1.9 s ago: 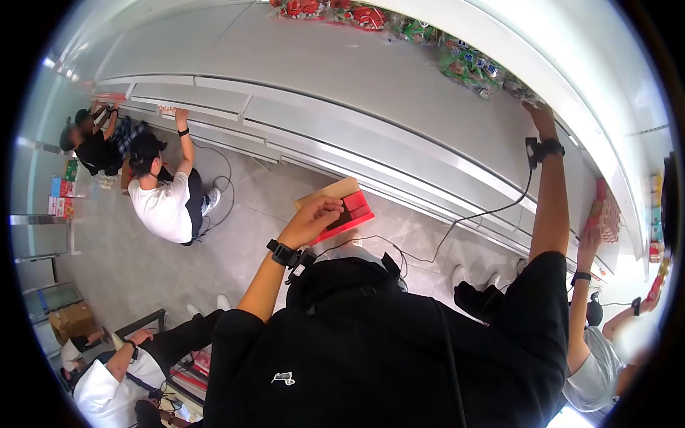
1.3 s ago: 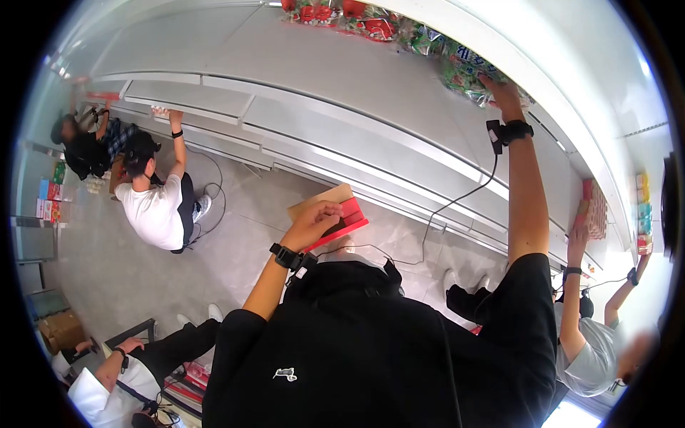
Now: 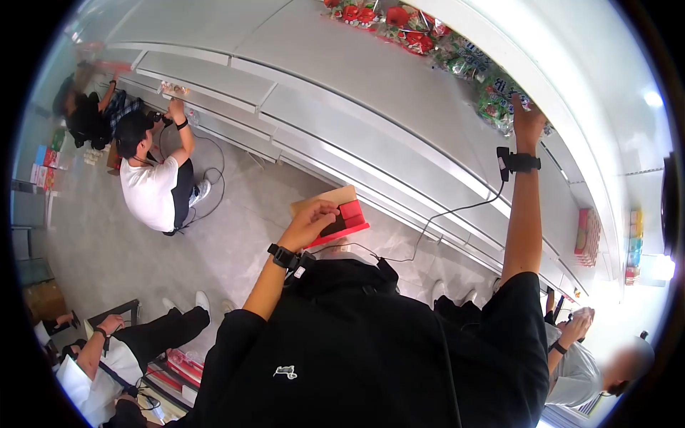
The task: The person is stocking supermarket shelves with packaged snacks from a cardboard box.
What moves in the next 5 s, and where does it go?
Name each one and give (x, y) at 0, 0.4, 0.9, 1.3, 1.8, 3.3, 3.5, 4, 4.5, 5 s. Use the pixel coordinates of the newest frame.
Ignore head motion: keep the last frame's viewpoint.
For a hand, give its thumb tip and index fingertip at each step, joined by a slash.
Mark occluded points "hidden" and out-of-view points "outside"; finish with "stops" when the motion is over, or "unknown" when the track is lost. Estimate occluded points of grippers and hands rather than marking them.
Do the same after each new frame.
green snack bag with blue lettering: (500, 102) (499, 101) (504, 102) (503, 107) (525, 117) (525, 117) (525, 117) (525, 117) (504, 106) (505, 107)
green snack bag with blue lettering: (462, 58) (462, 58) (462, 58) (462, 58) (463, 66) (467, 74) (470, 75) (467, 73) (461, 77) (461, 77)
right hand: (511, 92)/(528, 86) (501, 91)/(521, 80) (503, 111)/(531, 107) (517, 122)/(523, 119) (496, 78)/(496, 74) (460, 90)/(499, 88) (462, 89)/(497, 90) (466, 89)/(492, 90) (510, 104)/(525, 101) (505, 102)/(520, 98)

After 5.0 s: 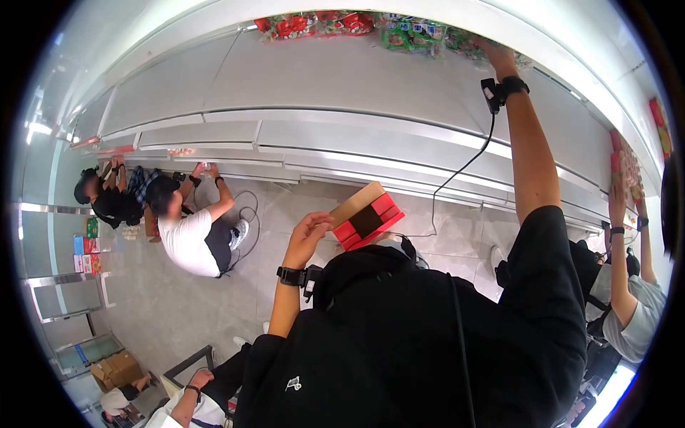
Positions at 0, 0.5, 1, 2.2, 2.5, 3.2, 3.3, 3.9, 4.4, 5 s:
green snack bag with blue lettering: (467, 44) (483, 55) (489, 79) (402, 41) (401, 41) (384, 39) stops
white snack bag with blue lettering: (522, 61) (522, 61) (522, 61) (522, 61) (522, 61) (511, 63) (509, 64) (500, 66) (439, 104) (384, 71)
left hand: (325, 225)/(327, 215) (327, 225)/(329, 215) (333, 226)/(337, 217) (328, 229)/(331, 220) (329, 228)/(332, 219) (323, 227)/(324, 219) (323, 229)/(324, 220) (326, 230)/(328, 220) (344, 178)/(352, 158) (371, 103)/(366, 78)
right hand: (469, 39)/(484, 27) (492, 48)/(501, 43) (497, 82)/(500, 77) (402, 58)/(443, 36) (402, 55)/(441, 36) (527, 59)/(536, 54) (526, 57)/(534, 53) (510, 62)/(513, 61) (470, 117)/(468, 101) (397, 100)/(410, 68)

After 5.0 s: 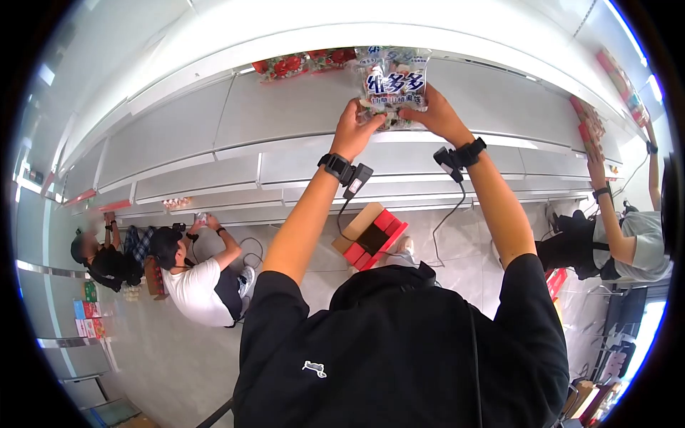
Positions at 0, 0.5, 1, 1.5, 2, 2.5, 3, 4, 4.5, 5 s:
white snack bag with blue lettering: (393, 89) (395, 75) (391, 75) (389, 74) (389, 75) (385, 83) (466, 86) hidden hidden hidden
left hand: (381, 117)/(372, 99) (369, 117)/(357, 97) (371, 129)/(367, 110) (332, 229)/(331, 227) (313, 259)/(313, 257) (317, 254)/(316, 252) (320, 252)/(320, 251) (319, 261)/(318, 259) (322, 257)/(322, 256) (329, 266)/(329, 264)
right hand: (402, 111)/(406, 86) (403, 88)/(411, 71) (403, 89)/(423, 71) (383, 119)/(380, 88) (400, 90)/(421, 64) (385, 104)/(401, 84) (474, 94)/(475, 84) (444, 59)/(450, 48) (454, 81)/(459, 68) (443, 221)/(442, 216)

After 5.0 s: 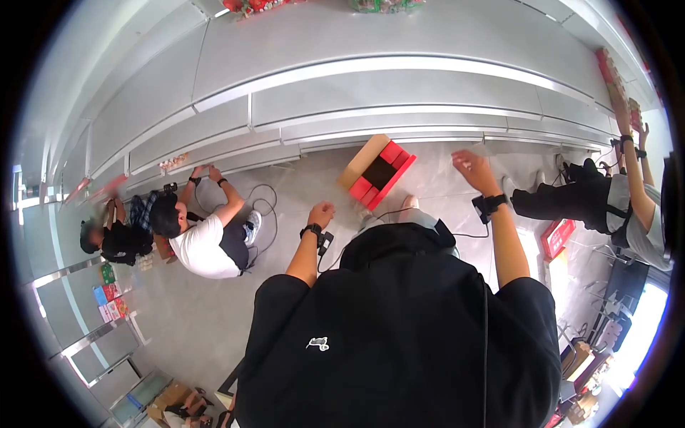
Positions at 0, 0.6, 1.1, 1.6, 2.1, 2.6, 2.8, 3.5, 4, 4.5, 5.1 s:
green snack bag with blue lettering: (385, 5) (385, 5) (385, 5) (385, 5) (385, 5) (385, 5) (385, 5) outside outside outside outside
left hand: (332, 209)/(332, 206) (341, 231)/(339, 227) (354, 217)/(351, 214) (380, 114)/(375, 91) (366, 102)/(363, 74) (355, 104)/(359, 88) (352, 106)/(354, 86) (318, 88)/(313, 67) (321, 88)/(317, 69) stops
right hand: (457, 162)/(456, 156) (467, 216)/(465, 215) (472, 214)/(472, 208) (480, 237)/(479, 232) (472, 227)/(471, 223) (474, 155)/(473, 147) (473, 119)/(471, 107) outside outside outside (461, 5)/outside

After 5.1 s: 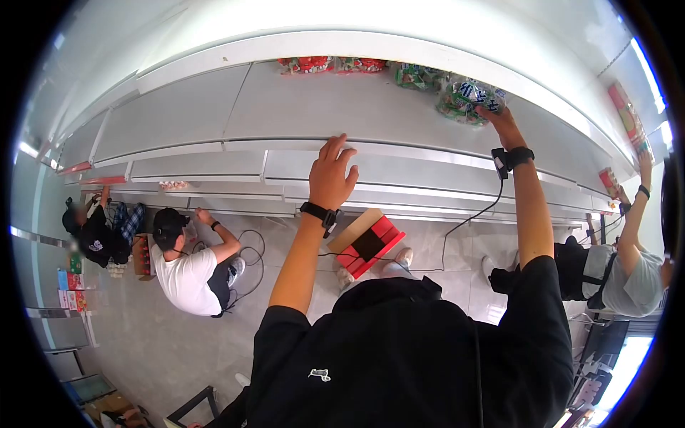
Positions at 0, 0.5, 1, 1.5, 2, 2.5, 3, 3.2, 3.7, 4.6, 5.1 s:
green snack bag with blue lettering: (469, 101) (469, 101) (470, 101) (469, 100) (470, 101) (470, 102) (470, 102) (469, 102) (470, 100) (496, 103) (500, 107)
right hand: (478, 109)/(481, 96) (474, 115)/(478, 100) (476, 113)/(478, 108) (477, 111)/(478, 108) (473, 116)/(478, 101) (474, 120)/(479, 101) (480, 108)/(482, 105) (478, 111)/(480, 104) (478, 120)/(481, 105) (513, 106)/(518, 99) (514, 117)/(517, 104)

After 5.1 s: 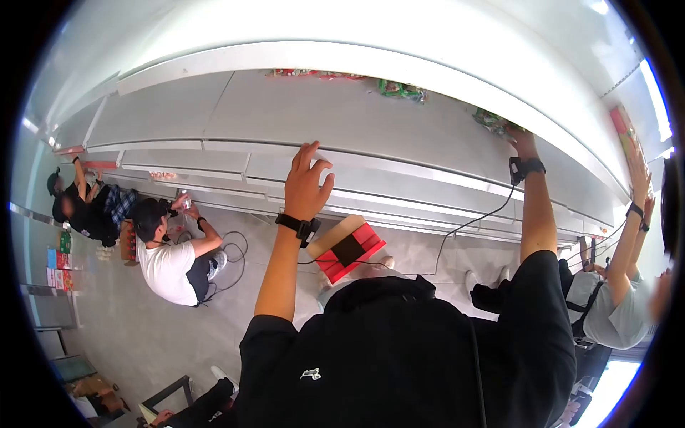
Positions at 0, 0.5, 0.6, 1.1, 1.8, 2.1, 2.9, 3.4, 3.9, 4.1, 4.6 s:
green snack bag with blue lettering: (492, 122) (497, 120) (497, 120) (456, 113) (402, 93) stops
left hand: (330, 175)/(329, 165) (328, 174)/(324, 151) stops
right hand: (506, 133)/(511, 120) (510, 127)/(517, 119) (511, 126)/(517, 118) (479, 122)/(476, 113) (423, 106)/(430, 93) (472, 94)/(479, 86) (471, 88)/(479, 80) (469, 88)/(475, 82) (469, 88)/(474, 83) (474, 89)/(479, 83) (446, 95)/(443, 82)

